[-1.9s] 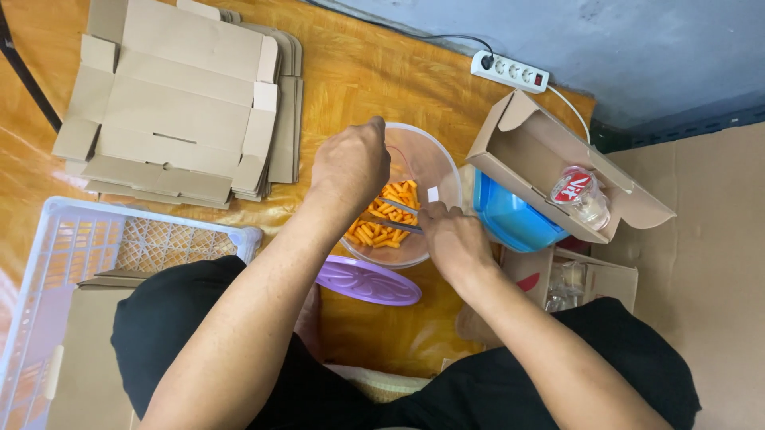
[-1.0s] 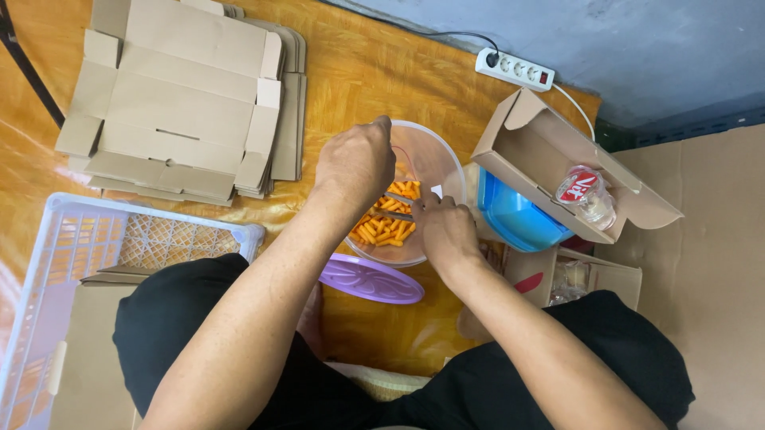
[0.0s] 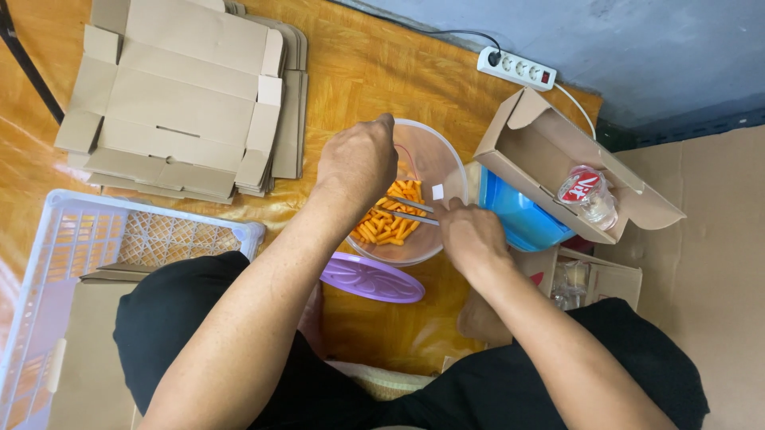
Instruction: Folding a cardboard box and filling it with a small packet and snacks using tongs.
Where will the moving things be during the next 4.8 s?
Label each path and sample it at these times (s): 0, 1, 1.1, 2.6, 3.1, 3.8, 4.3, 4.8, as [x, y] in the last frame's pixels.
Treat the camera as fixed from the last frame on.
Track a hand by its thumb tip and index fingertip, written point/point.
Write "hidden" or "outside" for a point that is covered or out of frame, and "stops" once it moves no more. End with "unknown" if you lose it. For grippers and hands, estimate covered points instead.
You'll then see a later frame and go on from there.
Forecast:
metal tongs: [426, 215] [514, 214] [509, 213] [503, 204] [511, 201] [423, 215] [404, 202] [404, 200]
left hand: [383, 153]/[384, 138] [372, 152]/[377, 150] [373, 151]/[377, 152] [374, 150]/[378, 151] [363, 138]/[366, 136] [391, 140]/[386, 146] [390, 142]/[384, 150] [391, 144]/[385, 153]
right hand: [455, 222]/[443, 222] [566, 257]/[553, 216] [562, 256]/[549, 215] [549, 250]/[542, 205] [555, 245]/[553, 203] [450, 229]/[437, 219] [431, 210]/[413, 197] [430, 211]/[416, 200]

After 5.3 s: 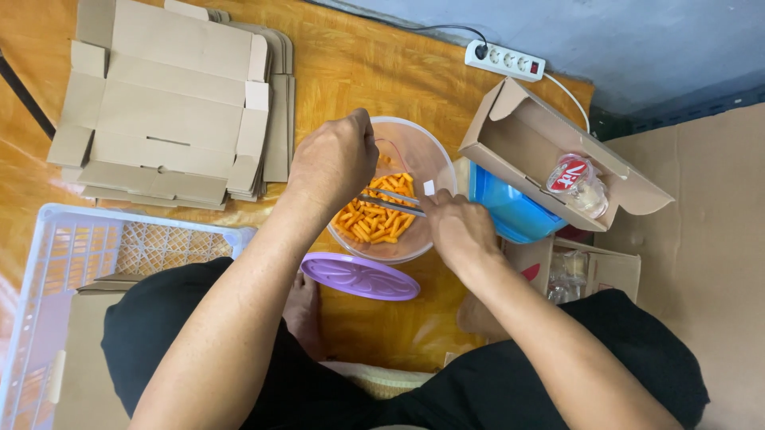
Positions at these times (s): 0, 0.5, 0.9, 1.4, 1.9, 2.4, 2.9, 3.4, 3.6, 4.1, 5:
metal tongs: [410, 205] [480, 236] [507, 217] [514, 211] [420, 206] [392, 197] [420, 210] [512, 208] [504, 199] [498, 189] [497, 181]
orange snack sticks: hidden [384, 214] [403, 171] hidden hidden hidden hidden hidden hidden hidden hidden
orange snack sticks: hidden hidden hidden hidden hidden hidden hidden [393, 170] [397, 158] [390, 159] [388, 135]
left hand: [366, 138]/[362, 146] [355, 133]/[355, 138] [360, 158]/[363, 153] [347, 145]/[354, 140] [373, 141]/[371, 146] [372, 140]/[369, 145] [367, 135]/[364, 142] [357, 137]/[356, 139] [365, 139]/[363, 145] [361, 142]/[362, 147] [360, 126]/[361, 136]
right hand: [443, 217]/[429, 213] [532, 264]/[512, 231] [567, 261]/[549, 214] [570, 253]/[561, 209] [449, 218]/[438, 206] [417, 202]/[407, 196] [450, 222]/[437, 213] [566, 245]/[549, 206] [561, 237]/[546, 198] [551, 230]/[539, 187] [546, 222]/[541, 178]

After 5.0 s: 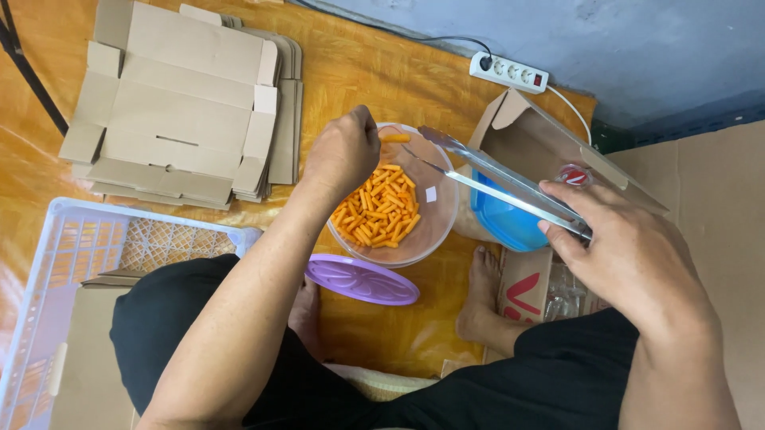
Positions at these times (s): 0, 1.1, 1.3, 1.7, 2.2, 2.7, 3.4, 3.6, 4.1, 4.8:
metal tongs: [500, 185] [496, 185] [499, 184] [472, 209] [394, 206] [388, 203] [521, 214] [526, 207] [504, 218] [519, 203]
small clear plastic bag: [391, 148] [391, 151] [391, 143] [393, 133] [397, 141] [395, 142] [399, 153] [406, 160] [414, 183] [397, 145]
orange snack sticks: hidden hidden hidden hidden hidden hidden [409, 169] [423, 157] [420, 179] hidden
left hand: [367, 129]/[368, 139] [370, 132]/[369, 139] [366, 126]/[366, 132] [366, 117]/[367, 121] [381, 125]/[377, 128] [378, 126]/[374, 131] [378, 131]/[375, 137] [385, 141]/[383, 149] [387, 171]/[389, 170] [372, 127]/[370, 132]
right hand: [547, 227]/[543, 184] [547, 228]/[537, 187] [547, 227]/[543, 184] [505, 239]/[500, 203] [422, 218]/[406, 208] [418, 211]/[404, 205] [578, 256]/[561, 212] [584, 251]/[569, 209] [566, 260]/[551, 217] [571, 250]/[566, 202]

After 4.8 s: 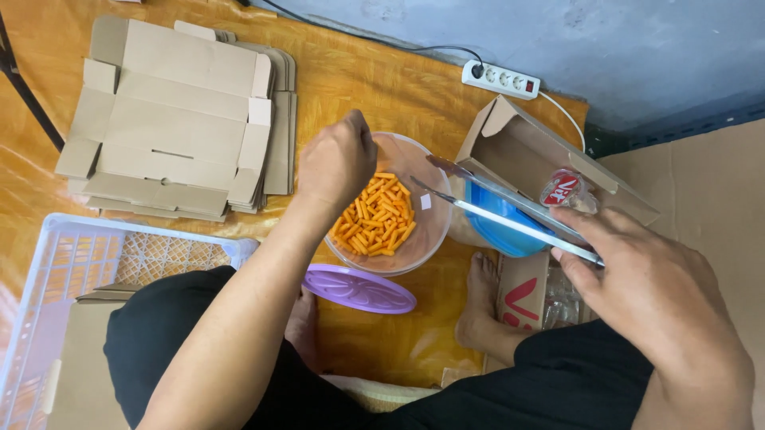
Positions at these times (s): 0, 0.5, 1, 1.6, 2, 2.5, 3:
metal tongs: [508, 210] [408, 211] [383, 203] [426, 220] [520, 214] [501, 219] [548, 104]
small clear plastic bag: [387, 155] [396, 151] [390, 151] [385, 148] [391, 158] [403, 177] [459, 161]
orange snack sticks: hidden hidden hidden hidden [408, 160] [402, 179] hidden
left hand: [362, 138]/[359, 143] [376, 136]/[372, 140] [373, 138]/[371, 142] [364, 131]/[363, 136] [366, 139]/[364, 146] [385, 156]/[379, 164] [439, 133]/[429, 148]
right hand: [561, 256]/[554, 208] [441, 225]/[427, 215] [410, 214]/[398, 205] [467, 244]/[453, 223] [573, 260]/[557, 221] [556, 266]/[546, 220] [532, 216]/[547, 204]

